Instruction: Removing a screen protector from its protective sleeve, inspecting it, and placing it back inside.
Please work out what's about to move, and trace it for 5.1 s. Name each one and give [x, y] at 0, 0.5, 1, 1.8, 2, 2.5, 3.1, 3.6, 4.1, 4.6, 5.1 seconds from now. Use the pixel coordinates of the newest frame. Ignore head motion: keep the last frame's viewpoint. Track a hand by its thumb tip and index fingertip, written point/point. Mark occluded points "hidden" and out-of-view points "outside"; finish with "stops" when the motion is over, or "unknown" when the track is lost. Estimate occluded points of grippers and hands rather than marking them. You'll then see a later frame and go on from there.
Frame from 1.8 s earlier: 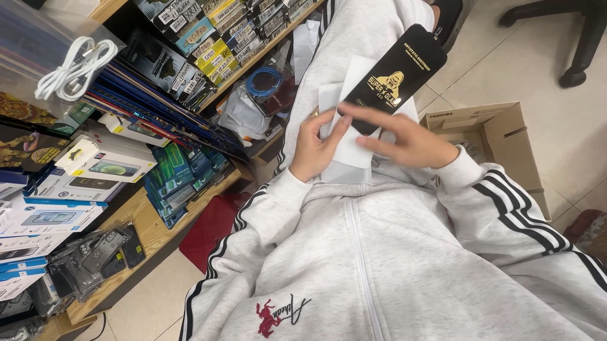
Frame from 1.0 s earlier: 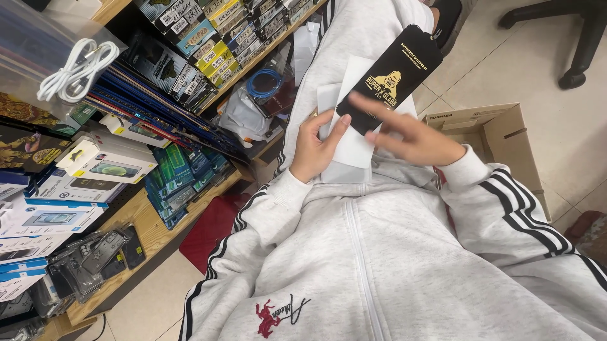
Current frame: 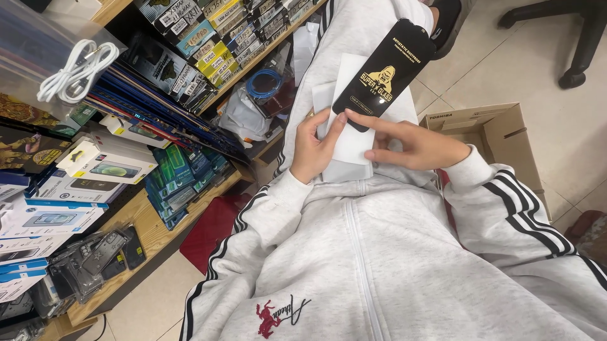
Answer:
left hand: [343, 116]/[348, 115] [343, 116]/[334, 135] [342, 117]/[346, 115] [345, 117]/[349, 115] [345, 116]/[336, 136] [344, 116]/[329, 138] [343, 119]/[349, 116] [346, 120]/[351, 118] [343, 121]/[348, 121] [344, 120]/[348, 121] [345, 116]/[329, 138]
right hand: [371, 158]/[347, 116] [406, 98]/[412, 45] [379, 155]/[355, 118] [406, 102]/[428, 40] [377, 129]/[376, 74] [388, 112]/[381, 71] [373, 126]/[364, 77] [376, 110]/[366, 73] [370, 122]/[365, 75] [383, 109]/[367, 88] [382, 112]/[382, 65]

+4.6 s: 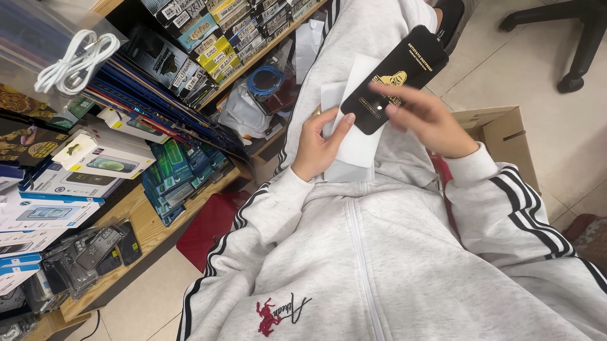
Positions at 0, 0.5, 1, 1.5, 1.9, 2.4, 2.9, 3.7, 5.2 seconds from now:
black screen protector with gold print: [395, 80] [392, 77] [390, 73] [387, 74] [392, 76] [388, 75] [391, 77] [392, 78] [391, 96]
left hand: [348, 118]/[352, 120] [350, 114]/[333, 136] [345, 114]/[349, 113] [346, 114]/[351, 115] [347, 114]/[340, 131] [348, 114]/[340, 132] [345, 116]/[350, 113] [346, 117]/[352, 114] [346, 114]/[354, 117]
right hand: [388, 108]/[372, 86] [387, 110]/[389, 64] [380, 144]/[357, 128] [407, 98]/[428, 36] [380, 162]/[353, 133] [414, 93]/[437, 31] [371, 150]/[353, 111] [362, 151]/[343, 109] [385, 100]/[381, 99]

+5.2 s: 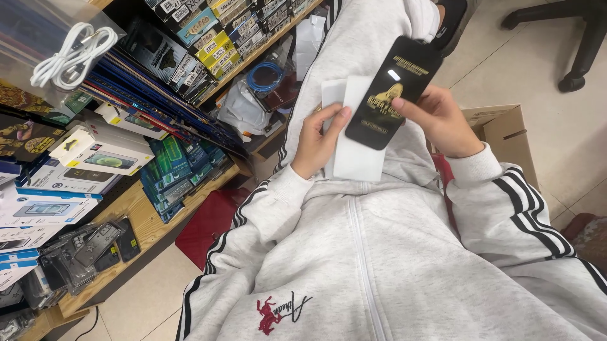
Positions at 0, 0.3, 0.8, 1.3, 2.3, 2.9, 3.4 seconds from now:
black screen protector with gold print: [394, 93] [421, 72] [469, 31] [421, 52] [377, 108] [366, 138] [544, 119]
white translucent protective sleeve: [359, 147] [362, 131] [367, 134] [366, 135] [365, 139] [366, 138] [544, 119]
stack of white-sleeved screen protectors: [333, 96] [332, 96] [336, 96] [336, 97] [338, 97] [341, 98] [351, 130]
left hand: [347, 111]/[355, 114] [348, 112]/[340, 131] [357, 116]/[355, 126] [354, 116]/[356, 128] [355, 116]/[358, 123] [353, 111]/[360, 114] [346, 109]/[359, 117]
right hand: [387, 98]/[383, 96] [437, 65]/[427, 52] [478, 40]/[483, 22] [434, 59]/[426, 46] [393, 100]/[397, 64] [389, 108]/[383, 87] [593, 103]/[595, 116]

